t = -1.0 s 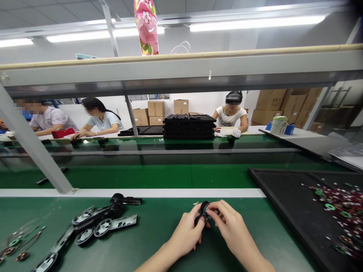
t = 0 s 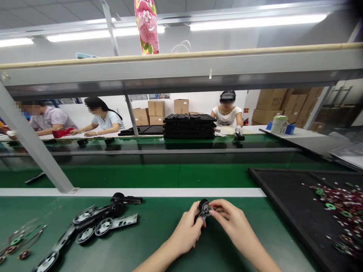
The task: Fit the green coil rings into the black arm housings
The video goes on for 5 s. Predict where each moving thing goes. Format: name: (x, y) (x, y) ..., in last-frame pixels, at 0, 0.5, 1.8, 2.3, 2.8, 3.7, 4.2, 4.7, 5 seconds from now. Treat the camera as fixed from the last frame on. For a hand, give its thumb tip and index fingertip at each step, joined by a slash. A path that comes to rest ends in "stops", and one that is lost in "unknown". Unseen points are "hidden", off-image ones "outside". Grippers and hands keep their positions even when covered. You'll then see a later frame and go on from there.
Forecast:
black arm housing: (202, 210) (201, 209) (193, 208) (144, 187) (101, 169) stops
right hand: (211, 210)/(209, 208) (210, 212)/(209, 212) (202, 205)/(206, 200) (209, 200)/(205, 200) (350, 246)/outside (360, 260)/outside (358, 263)/outside outside outside

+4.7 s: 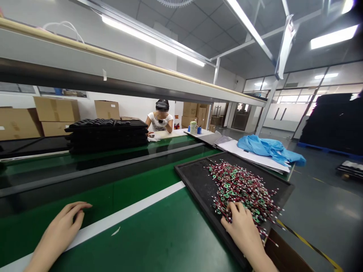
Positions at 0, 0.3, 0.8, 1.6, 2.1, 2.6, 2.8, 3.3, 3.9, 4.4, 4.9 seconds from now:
black arm housing: hidden hidden hidden hidden hidden hidden hidden outside (58, 258) (60, 268) outside
bunch of green coil rings: hidden (229, 207) (215, 193) (145, 239) (131, 261) stops
green coil ring with wires: hidden hidden hidden hidden hidden hidden hidden hidden (157, 203) (118, 253) hidden
left hand: (82, 209)/(89, 208) (83, 210)/(90, 208) (82, 211)/(90, 209) (80, 214)/(90, 212) outside/(64, 255) outside outside (53, 258)/(72, 252) (95, 240)/(98, 242) (102, 258)/(98, 249) outside/(101, 260)
right hand: (228, 215)/(227, 210) (227, 209)/(227, 208) (218, 192)/(220, 189) (157, 239)/(156, 217) unknown

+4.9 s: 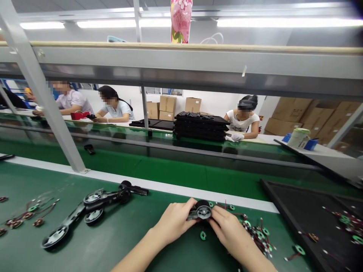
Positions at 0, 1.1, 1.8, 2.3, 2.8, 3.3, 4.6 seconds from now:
black arm housing: (200, 212) (198, 206) (203, 205) (204, 210) (200, 205) (199, 203) (204, 210)
left hand: (198, 221)/(199, 210) (191, 201)/(199, 206) (204, 212)/(204, 202) (204, 215)/(205, 206) (200, 209)/(201, 203) (199, 208)/(199, 202) (205, 217)/(210, 211)
right hand: (211, 217)/(206, 223) (208, 210)/(207, 216) (212, 210)/(208, 208) (210, 212)/(205, 212) (210, 213)/(205, 204) (215, 208)/(210, 204) (210, 211)/(211, 210)

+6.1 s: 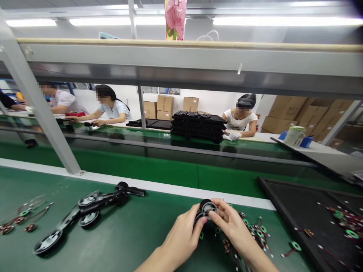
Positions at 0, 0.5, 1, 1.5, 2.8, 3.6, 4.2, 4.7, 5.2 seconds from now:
black arm housing: (204, 210) (205, 211) (197, 199) (164, 167) (130, 167) stops
black arm housing: (129, 190) (129, 190) (129, 190) (129, 190) (180, 189) (190, 221) (190, 217) (177, 205) (194, 220)
green coil ring with wires: (209, 209) (210, 210) (200, 196) (167, 165) (136, 162) stops
green coil ring with wires: hidden hidden hidden hidden (214, 216) (211, 222) (208, 228) (207, 227) (213, 223)
left hand: (205, 219)/(209, 208) (205, 219)/(208, 210) (194, 198)/(195, 197) (165, 173)/(161, 169) (178, 197)/(175, 197) (191, 235)/(184, 226) (197, 238)/(192, 224) (190, 213)/(184, 213) (193, 219)/(197, 224)
right hand: (209, 211)/(208, 204) (208, 209)/(207, 206) (212, 204)/(209, 199) (215, 216)/(215, 220) (208, 214)/(205, 220) (202, 228)/(198, 235) (198, 225)/(198, 236) (198, 223)/(194, 224) (205, 218)/(206, 224)

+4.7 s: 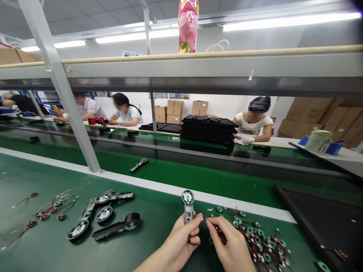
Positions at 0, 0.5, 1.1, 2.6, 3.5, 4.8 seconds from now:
black arm housing: (188, 206) (206, 223) (207, 224) (202, 215) (203, 221) (202, 231)
green coil ring with wires: (219, 231) (225, 227) (224, 227) (220, 219) (213, 221) (209, 224)
left hand: (201, 215)/(195, 215) (205, 222)/(209, 228) (206, 224)/(212, 224) (202, 218)/(201, 216) (203, 227)/(204, 225) (208, 242)/(207, 234)
right hand: (209, 226)/(205, 227) (217, 222)/(218, 228) (216, 223)/(211, 223) (217, 221)/(210, 218) (217, 225)/(208, 221) (215, 229)/(204, 227)

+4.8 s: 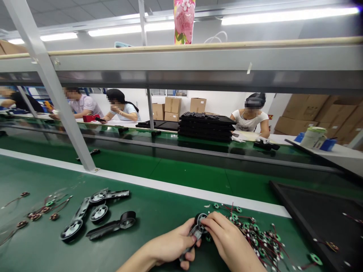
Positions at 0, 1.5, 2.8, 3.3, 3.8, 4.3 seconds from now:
black arm housing: (197, 230) (205, 222) (152, 171) stops
black arm housing: (114, 224) (114, 224) (114, 224) (143, 219) (190, 217) (179, 211)
green coil ring with wires: (204, 223) (209, 221) (156, 166) stops
left hand: (204, 239)/(204, 231) (205, 229)/(208, 216) (156, 189)/(155, 183) (151, 222)/(147, 225) (197, 237)/(194, 225) (193, 218)/(186, 216)
right hand: (211, 226)/(200, 224) (213, 223)/(207, 211) unknown

